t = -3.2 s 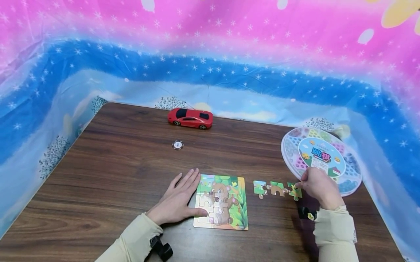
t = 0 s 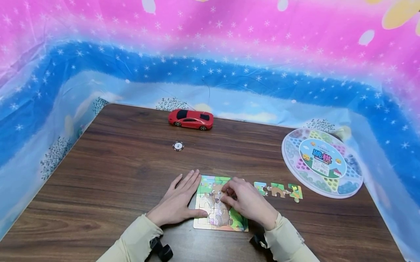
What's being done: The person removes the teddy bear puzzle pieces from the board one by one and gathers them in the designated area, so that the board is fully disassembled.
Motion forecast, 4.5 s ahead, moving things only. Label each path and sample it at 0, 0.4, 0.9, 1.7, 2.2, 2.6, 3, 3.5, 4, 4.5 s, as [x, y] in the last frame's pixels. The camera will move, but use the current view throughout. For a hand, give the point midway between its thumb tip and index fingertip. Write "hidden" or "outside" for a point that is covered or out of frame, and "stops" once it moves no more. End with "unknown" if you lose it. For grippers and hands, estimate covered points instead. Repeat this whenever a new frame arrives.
puzzle piece with bear arm and yellow-green edge: [207, 202] [207, 202] [207, 202] [207, 202] [207, 202] [207, 202] [207, 202] [208, 200] [208, 202] [217, 190]
right hand: [216, 192] [215, 194] [214, 197] [217, 198] [217, 197] [215, 197] [211, 197] [211, 196] [207, 197] [216, 182]

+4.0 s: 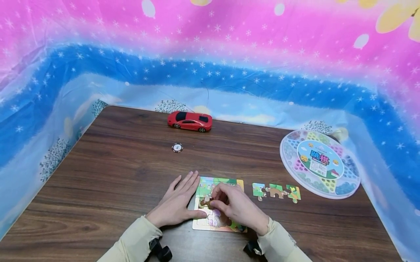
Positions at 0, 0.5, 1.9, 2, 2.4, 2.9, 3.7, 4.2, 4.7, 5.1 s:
puzzle piece with bear arm and yellow-green edge: [207, 202] [216, 191] [261, 209] stops
right hand: [206, 198] [215, 183] [254, 203] [254, 204] [253, 204] [250, 197] [213, 194] stops

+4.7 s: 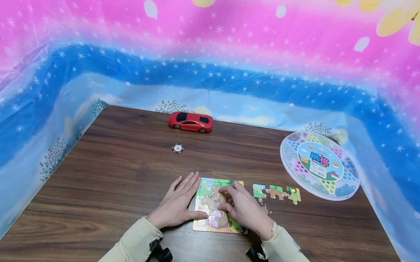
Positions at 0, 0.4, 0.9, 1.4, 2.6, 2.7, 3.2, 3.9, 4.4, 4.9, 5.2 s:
brown puzzle piece with bear mouth and chest: [220, 202] [220, 202] [221, 200] [221, 200] [221, 200] [221, 200] [221, 202] [221, 204] [221, 206] [233, 195] [266, 192]
right hand: [213, 195] [214, 196] [214, 196] [214, 196] [215, 194] [215, 194] [211, 195] [211, 199] [211, 202] [222, 190] [256, 184]

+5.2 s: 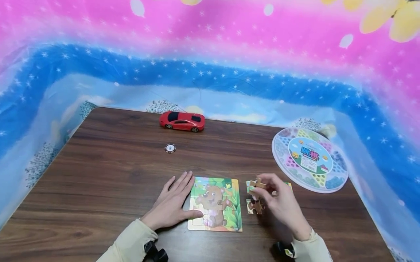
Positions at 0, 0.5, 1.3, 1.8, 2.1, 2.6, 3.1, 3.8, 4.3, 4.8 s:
brown puzzle piece with bear mouth and chest: [259, 188] [283, 198] [277, 206] stops
right hand: [249, 181] [273, 187] [268, 198] [266, 200] [265, 195] [234, 196] [224, 198] stops

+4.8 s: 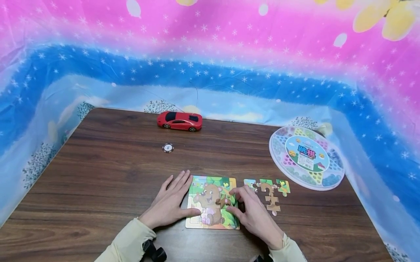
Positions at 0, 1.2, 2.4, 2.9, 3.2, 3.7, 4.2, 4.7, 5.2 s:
puzzle piece with bear paw and green leaves: [226, 201] [259, 185] [282, 185] [290, 197] [292, 206] stops
right hand: [223, 198] [254, 180] [278, 178] [286, 186] [285, 195] [283, 197] [283, 197] [284, 198] [277, 188]

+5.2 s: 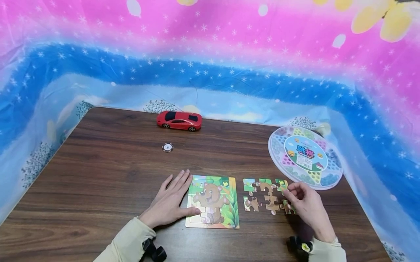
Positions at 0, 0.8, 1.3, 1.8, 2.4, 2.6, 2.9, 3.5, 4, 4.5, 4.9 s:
yellow-green corner puzzle piece with bear foot: [197, 218] [197, 218] [197, 218] [197, 218] [197, 215] [198, 214] [198, 214] [231, 204] [254, 217] [256, 221] [255, 223]
right hand: [276, 188] [215, 202] [200, 209] [198, 211] [198, 211] [199, 211] [200, 211] [229, 195] [250, 208] [252, 212] [251, 214]

